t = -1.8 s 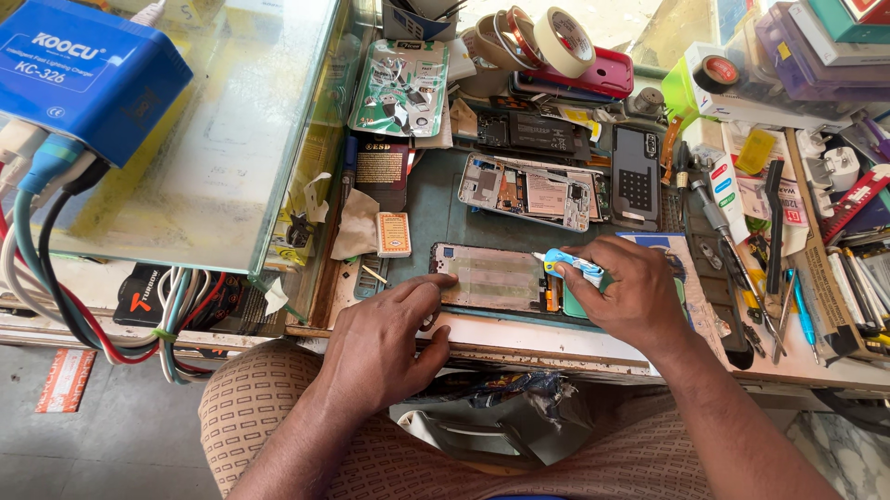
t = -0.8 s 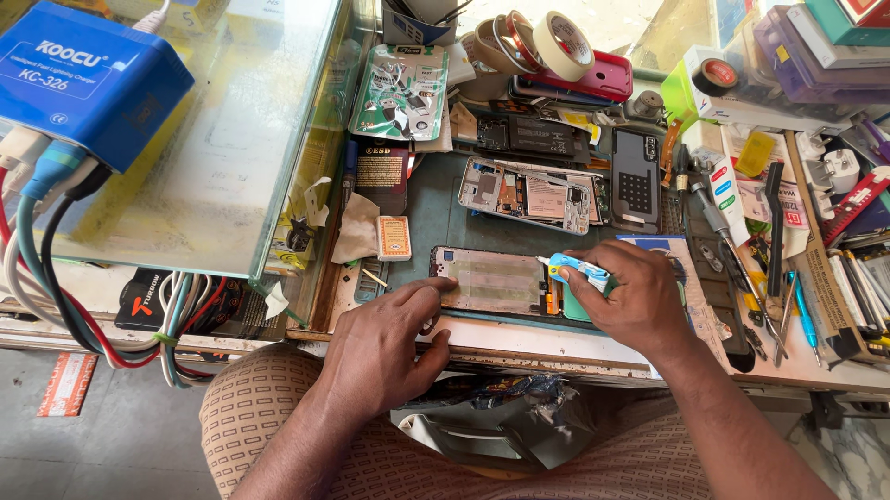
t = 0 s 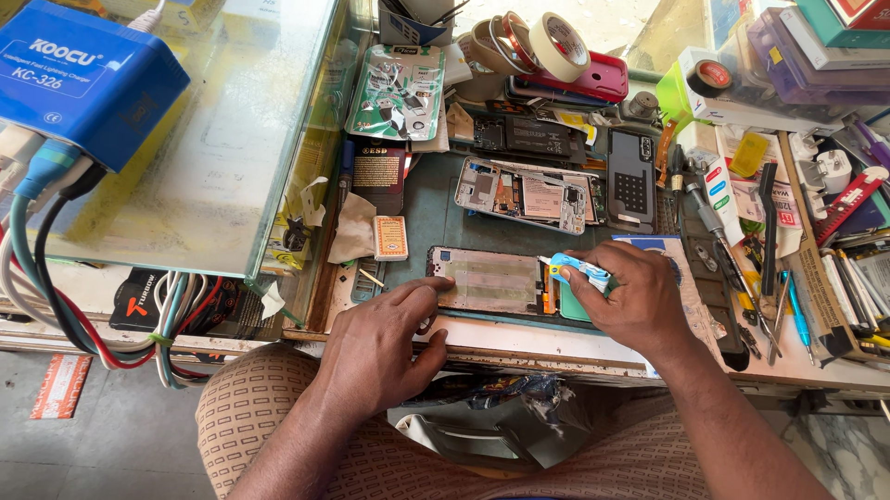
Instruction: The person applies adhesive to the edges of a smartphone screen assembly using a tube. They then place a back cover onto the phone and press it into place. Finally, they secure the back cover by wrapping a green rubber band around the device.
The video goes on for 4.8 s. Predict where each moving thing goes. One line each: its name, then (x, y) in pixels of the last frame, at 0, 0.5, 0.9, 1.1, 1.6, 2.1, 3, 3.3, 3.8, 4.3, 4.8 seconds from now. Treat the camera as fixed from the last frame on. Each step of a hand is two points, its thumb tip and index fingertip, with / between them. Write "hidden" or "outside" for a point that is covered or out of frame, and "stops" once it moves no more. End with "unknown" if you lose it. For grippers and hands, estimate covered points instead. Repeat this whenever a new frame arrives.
blue and white glue tube: (578, 271) (587, 271) (583, 271) (585, 272) (585, 273) (590, 273) (598, 273) (597, 273) (591, 270) (588, 267) (595, 265)
right hand: (568, 272)/(571, 259) (575, 274)/(580, 262) (573, 274)/(580, 263) (576, 275)/(585, 267) (573, 274)/(580, 263) (576, 274)/(587, 269) (586, 274)/(600, 269) (584, 274)/(600, 272) (579, 272)/(592, 265) (578, 270)/(590, 267) (582, 264)/(601, 263)

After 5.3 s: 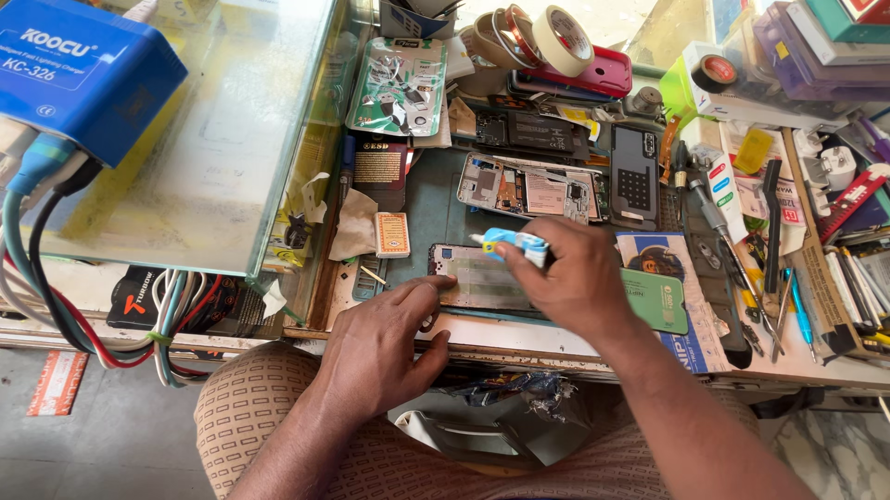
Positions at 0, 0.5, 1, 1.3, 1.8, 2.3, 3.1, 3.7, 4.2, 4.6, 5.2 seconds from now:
blue and white glue tube: (515, 246) (501, 252) (511, 253) (495, 248) (504, 246) (696, 217) (792, 312) (794, 324) (796, 328) (783, 320) (657, 294)
phone screen panel with green backing and printed front: (651, 300) (651, 300) (651, 300) (651, 300) (651, 300) (651, 300) (651, 300) (660, 309) (678, 304) (659, 254) (555, 247)
small white glue cap: (427, 321) (427, 322) (426, 322) (425, 323) (425, 325) (406, 327) hidden hidden hidden hidden hidden
left hand: (437, 337)/(425, 320) (435, 335)/(423, 317) (435, 336)/(421, 320) (435, 337)/(428, 308) (434, 335)/(422, 318) (453, 345)/(417, 324) (585, 359)/(542, 347) (629, 349)/(649, 277) (649, 333)/(665, 273) (639, 310)/(640, 245) (575, 296)/(565, 216)
right hand: (503, 250)/(521, 254) (490, 254)/(510, 257) (500, 256)/(518, 260) (484, 251)/(501, 251) (492, 249)/(508, 250) (687, 213)/(676, 206) (789, 311)/(786, 300) (793, 323)/(787, 311) (795, 327)/(788, 317) (781, 321)/(773, 304) (649, 300)/(641, 288)

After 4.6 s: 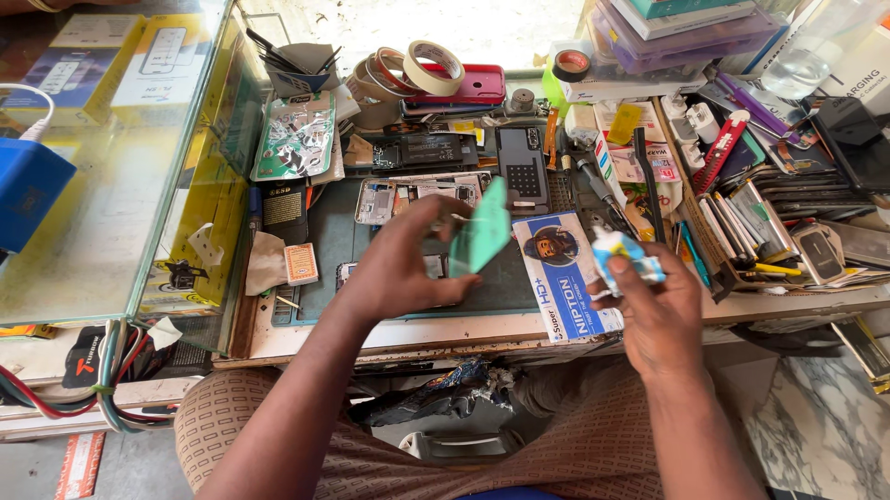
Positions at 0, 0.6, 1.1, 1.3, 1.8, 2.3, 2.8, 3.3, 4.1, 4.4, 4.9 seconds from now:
blue and white glue tube: (624, 262) (518, 265) (509, 263) (503, 259) (493, 252) (479, 251) (470, 252) (471, 252) (477, 252) stops
phone screen panel with green backing and printed front: (481, 231) (397, 245) (379, 255) (377, 264) (372, 268) stops
left hand: (474, 283)/(457, 227) (420, 283)/(397, 217) (401, 289)/(381, 227) (394, 297)/(376, 234) (385, 300)/(366, 241) stops
right hand: (618, 264)/(617, 251) (508, 273)/(508, 263) (498, 272)/(500, 266) (490, 269)/(495, 257) (479, 261)/(489, 255) (468, 255)/(484, 245) (457, 255)/(479, 257) (461, 256)/(479, 256) (465, 255)/(483, 253) stops

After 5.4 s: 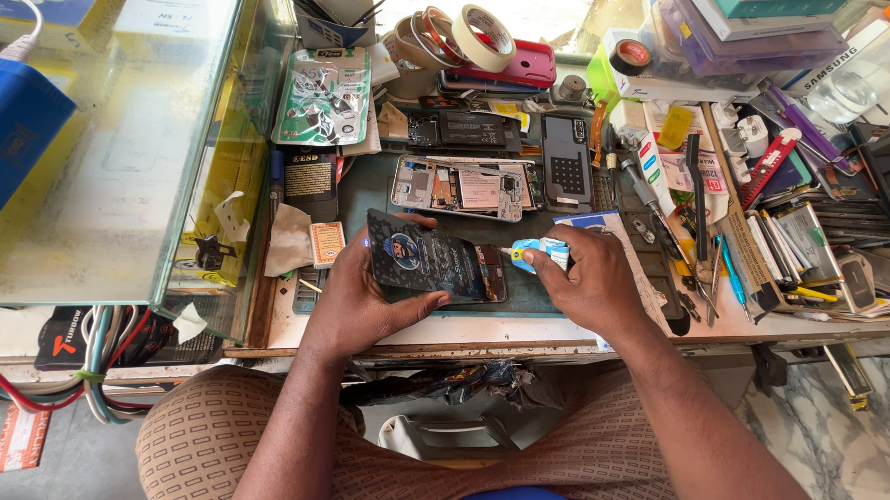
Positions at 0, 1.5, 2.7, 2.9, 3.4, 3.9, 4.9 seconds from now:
blue and white glue tube: (538, 254) (541, 266) (543, 279) (544, 283) (546, 288) (546, 292) (548, 300)
right hand: (527, 258)/(541, 256) (530, 271)/(545, 264) (531, 280)/(547, 280) (533, 284)/(548, 287) (535, 289)/(552, 293) (534, 294)/(551, 297) (536, 302)/(548, 297)

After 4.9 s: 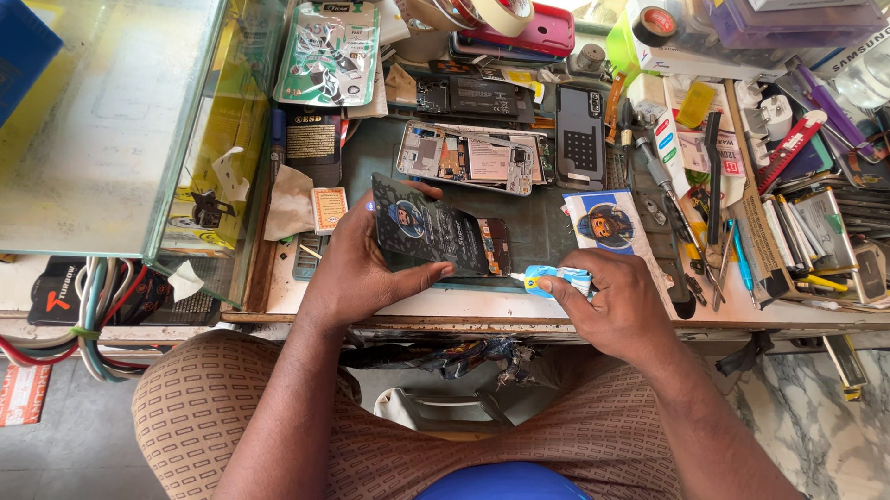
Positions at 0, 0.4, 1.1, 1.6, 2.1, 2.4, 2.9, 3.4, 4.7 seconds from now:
blue and white glue tube: (556, 281) (552, 281) (545, 283) (549, 284) (560, 283) (562, 282) (585, 247) (643, 217) (654, 190)
right hand: (544, 282)/(557, 278) (537, 284)/(550, 277) (533, 284)/(544, 279) (537, 285)/(551, 279) (548, 285)/(558, 279) (549, 285)/(561, 278) (573, 252)/(586, 243) (632, 230)/(639, 219) (475, 288)/(470, 212)

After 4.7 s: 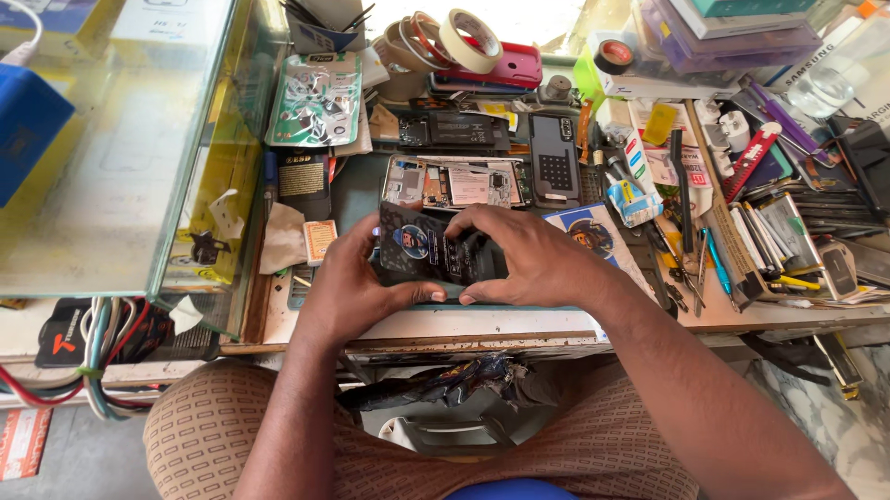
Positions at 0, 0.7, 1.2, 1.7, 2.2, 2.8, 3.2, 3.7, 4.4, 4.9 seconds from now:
phone screen panel with green backing and printed front: (435, 249) (434, 246) (419, 262) (419, 268) (416, 267) (416, 269) (420, 269) stops
left hand: (441, 292)/(415, 220) (400, 259)/(359, 216) (347, 232)/(311, 249) (347, 273)/(323, 280) (349, 274)/(325, 282) (348, 275)/(325, 282) (350, 275)/(325, 282) (351, 278)/(328, 285) (351, 264)/(319, 278) (348, 224)/(354, 212)
right hand: (466, 304)/(456, 234) (455, 303)/(446, 220) (455, 311)/(434, 227) (458, 315)/(429, 231) (454, 316)/(429, 239) (463, 313)/(430, 239) (472, 270)/(439, 229) (473, 303)/(441, 241) stops

